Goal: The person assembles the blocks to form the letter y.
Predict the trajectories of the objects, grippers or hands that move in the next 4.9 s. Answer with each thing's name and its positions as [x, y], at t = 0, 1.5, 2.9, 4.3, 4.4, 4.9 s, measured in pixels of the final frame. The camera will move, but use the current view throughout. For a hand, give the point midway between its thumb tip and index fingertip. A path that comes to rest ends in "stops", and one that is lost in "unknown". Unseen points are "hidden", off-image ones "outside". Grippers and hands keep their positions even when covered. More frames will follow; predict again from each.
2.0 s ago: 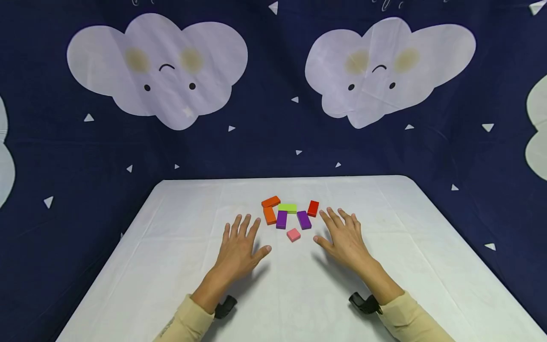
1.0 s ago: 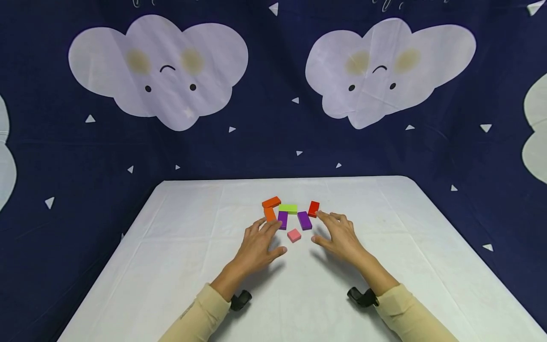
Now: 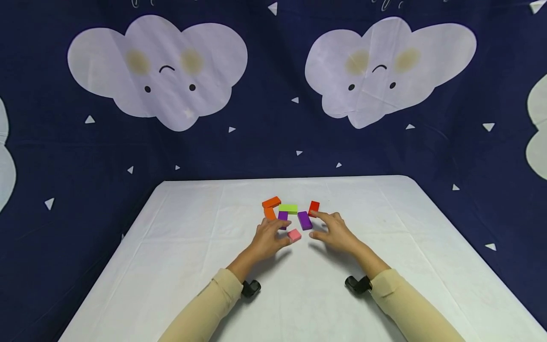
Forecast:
left hand: [292, 232] [297, 235] [295, 236] [295, 236] [295, 236] [293, 243]
right hand: [311, 223] [316, 208] [316, 208] [318, 208] [318, 208] [319, 214]

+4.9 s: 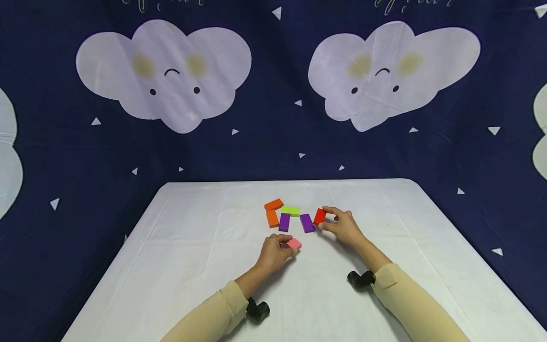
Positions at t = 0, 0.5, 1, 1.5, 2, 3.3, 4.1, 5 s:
small pink square block: [294, 244] [295, 250] [296, 256] [298, 259] stops
red rectangular block: [320, 218] [320, 225] [317, 233] [314, 239] [312, 242] [312, 242] [312, 243] [309, 247]
left hand: [295, 245] [296, 251] [298, 258] stops
right hand: [322, 217] [321, 225] [319, 233] [316, 238] [314, 242] [315, 241] [315, 240] [313, 244]

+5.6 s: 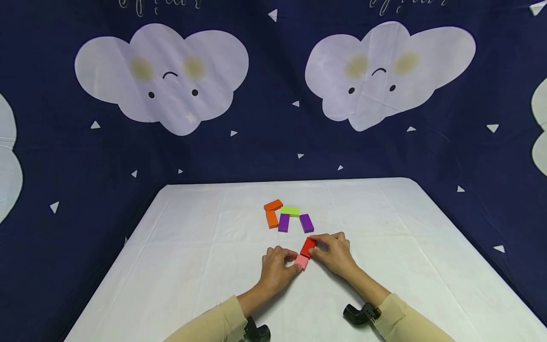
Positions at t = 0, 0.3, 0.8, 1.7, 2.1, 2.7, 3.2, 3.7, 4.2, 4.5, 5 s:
left hand: [300, 262] [300, 263] [300, 263] [300, 264] [300, 264] [299, 262] [301, 258] [308, 254] stops
right hand: [312, 245] [311, 246] [310, 247] [311, 248] [311, 249] [311, 246] [312, 237] [313, 229] [314, 222] [315, 218] [314, 215]

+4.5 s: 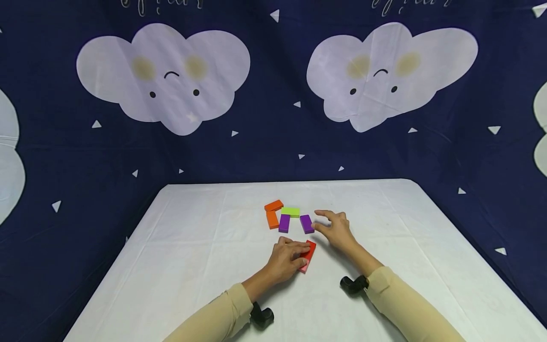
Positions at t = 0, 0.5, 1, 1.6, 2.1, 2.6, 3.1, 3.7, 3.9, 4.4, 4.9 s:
purple rectangular block: [307, 224] [307, 224] [307, 224] [306, 222] [306, 224] [307, 224] [310, 221] [318, 222] [318, 226] stops

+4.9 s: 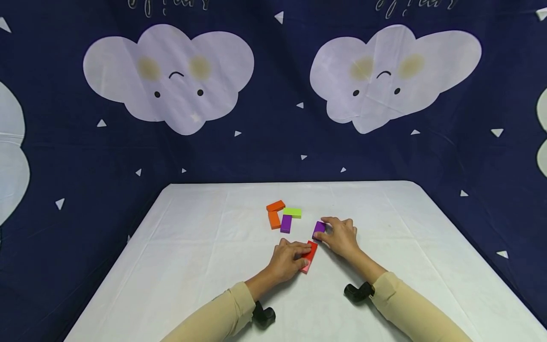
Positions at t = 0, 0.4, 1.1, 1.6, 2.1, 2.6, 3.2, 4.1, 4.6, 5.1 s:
left hand: [310, 255] [311, 255] [311, 255] [311, 255] [311, 256] [310, 256] [311, 256] [308, 252] [294, 242] [282, 234]
right hand: [320, 227] [321, 224] [322, 226] [322, 229] [321, 231] [320, 231] [320, 232] [318, 229] [313, 235] [313, 241]

